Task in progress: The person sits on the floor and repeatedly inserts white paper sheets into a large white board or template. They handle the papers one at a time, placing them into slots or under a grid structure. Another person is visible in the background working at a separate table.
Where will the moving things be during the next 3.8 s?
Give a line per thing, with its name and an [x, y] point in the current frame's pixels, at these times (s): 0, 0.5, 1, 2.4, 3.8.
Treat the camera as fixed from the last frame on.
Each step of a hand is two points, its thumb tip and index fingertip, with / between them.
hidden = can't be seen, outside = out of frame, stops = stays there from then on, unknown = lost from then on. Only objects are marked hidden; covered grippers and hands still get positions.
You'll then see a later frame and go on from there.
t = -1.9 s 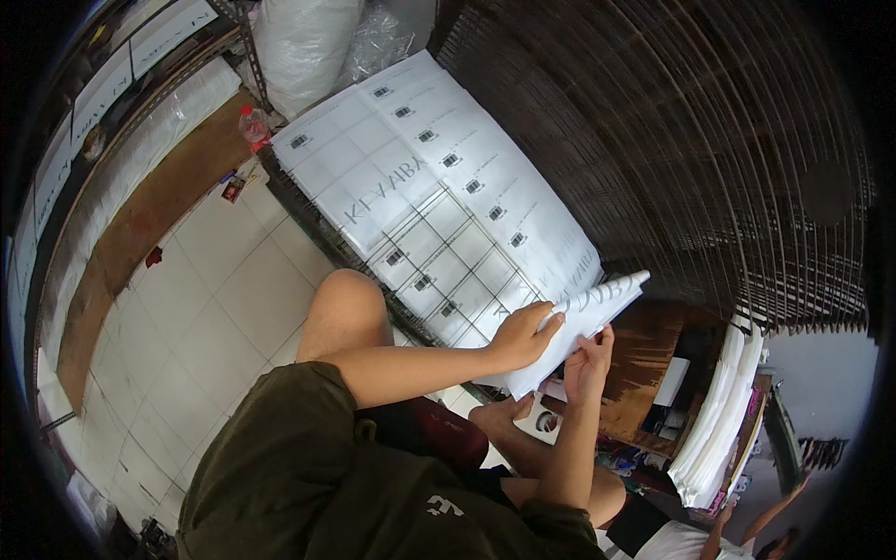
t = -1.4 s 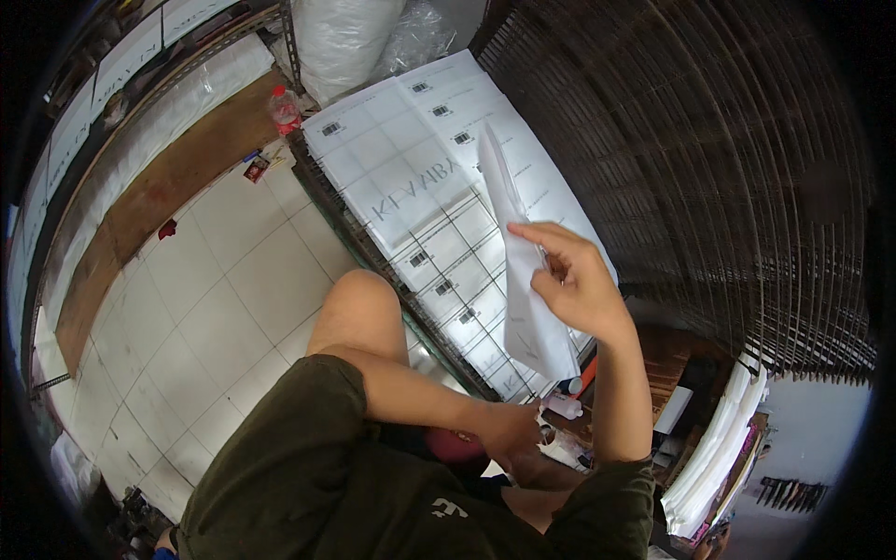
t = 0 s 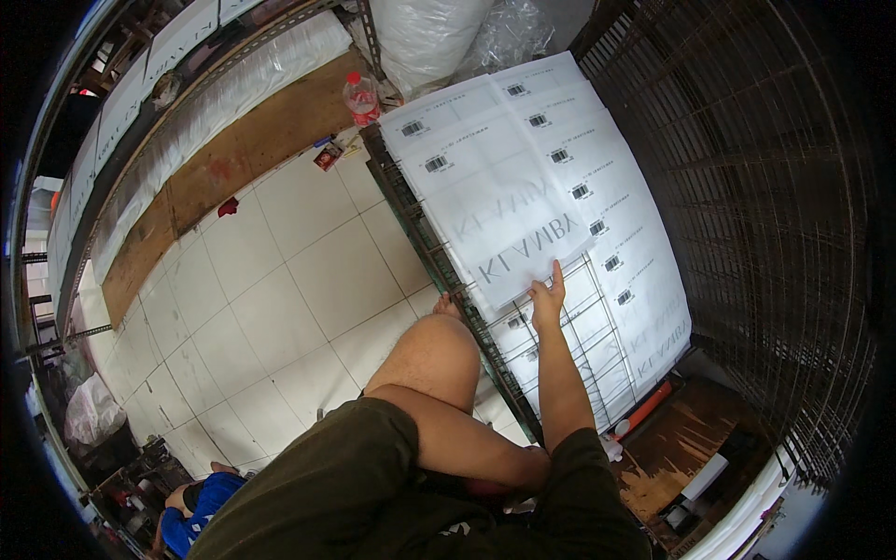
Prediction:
white KLAMBY printed sheet: [493, 210] [457, 157] stops
white KLAMBY printed sheet: hidden hidden hidden outside [586, 200]
left hand: [516, 499]/[530, 485] [503, 502]/[519, 489] [501, 495]/[510, 454] [649, 483]/[676, 464] [525, 515]/[552, 511]
right hand: [533, 284]/[554, 259] [531, 302]/[547, 282] [674, 490]/[698, 484] outside/[720, 556] [651, 320]/[683, 278]

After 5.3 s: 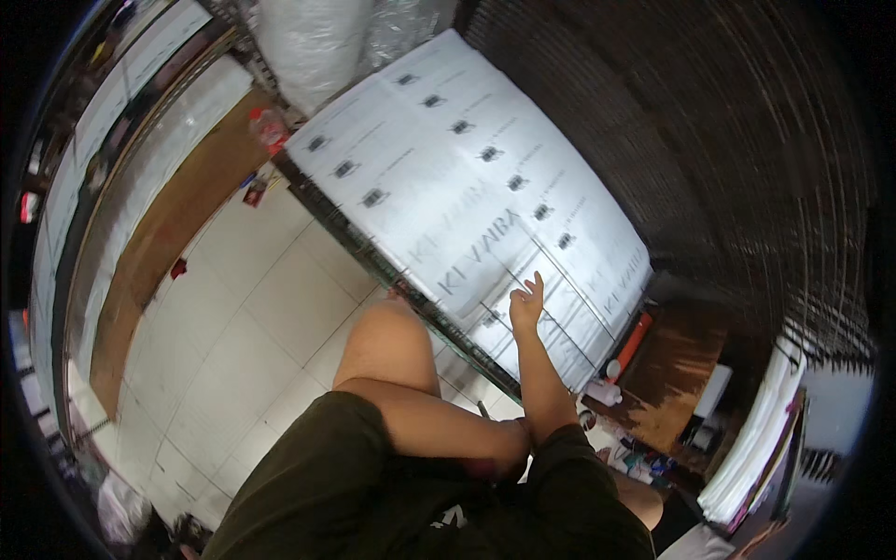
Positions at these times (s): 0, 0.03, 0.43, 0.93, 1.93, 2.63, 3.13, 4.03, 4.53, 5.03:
white KLAMBY printed sheet: hidden hidden hidden hidden [727, 475] [601, 376] [557, 291] [481, 250] [476, 250] [473, 259]
left hand: [506, 474]/[509, 463] [504, 478]/[507, 466] [488, 465]/[495, 436] [501, 441]/[504, 408] [618, 437]/[653, 399] [574, 381]/[558, 354] [521, 513]/[546, 502] [495, 492]/[528, 475] [505, 491]/[527, 471] [501, 499]/[532, 479]
right hand: [517, 294]/[541, 274] [520, 297]/[544, 277] [642, 396]/[669, 370] [727, 528]/[728, 555] [706, 464]/[704, 459] [628, 351]/[661, 318] [654, 302]/[663, 244] [533, 306]/[549, 281] stops

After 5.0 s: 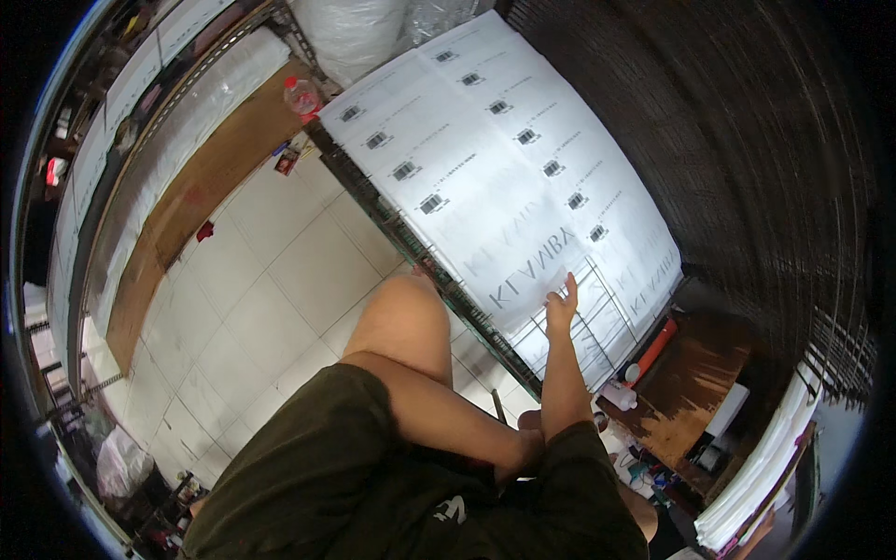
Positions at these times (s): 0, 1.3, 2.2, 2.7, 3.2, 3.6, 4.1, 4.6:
white KLAMBY printed sheet: hidden [762, 498] [777, 530] [657, 441] [607, 357] [586, 223] [524, 255] [513, 256]
left hand: [498, 493]/[535, 475] [520, 462]/[528, 429] [755, 540]/[788, 500] [690, 447]/[681, 428] [476, 444]/[463, 400] [384, 409]/[376, 371] [395, 425]/[395, 376] [406, 426]/[407, 380]
right hand: [549, 296]/[570, 272] [729, 498]/[751, 500] unknown

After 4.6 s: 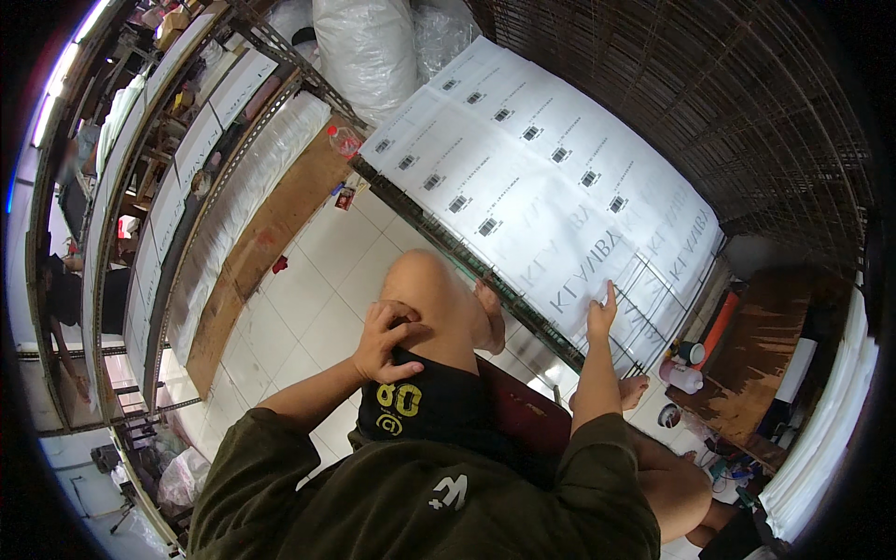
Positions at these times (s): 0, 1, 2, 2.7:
left hand: [423, 371]/[425, 331] [439, 365]/[442, 329] [545, 420]/[562, 385] [541, 404]/[555, 369]
right hand: [593, 303]/[611, 279] [651, 293]/[650, 263] [770, 515]/[791, 507] unknown

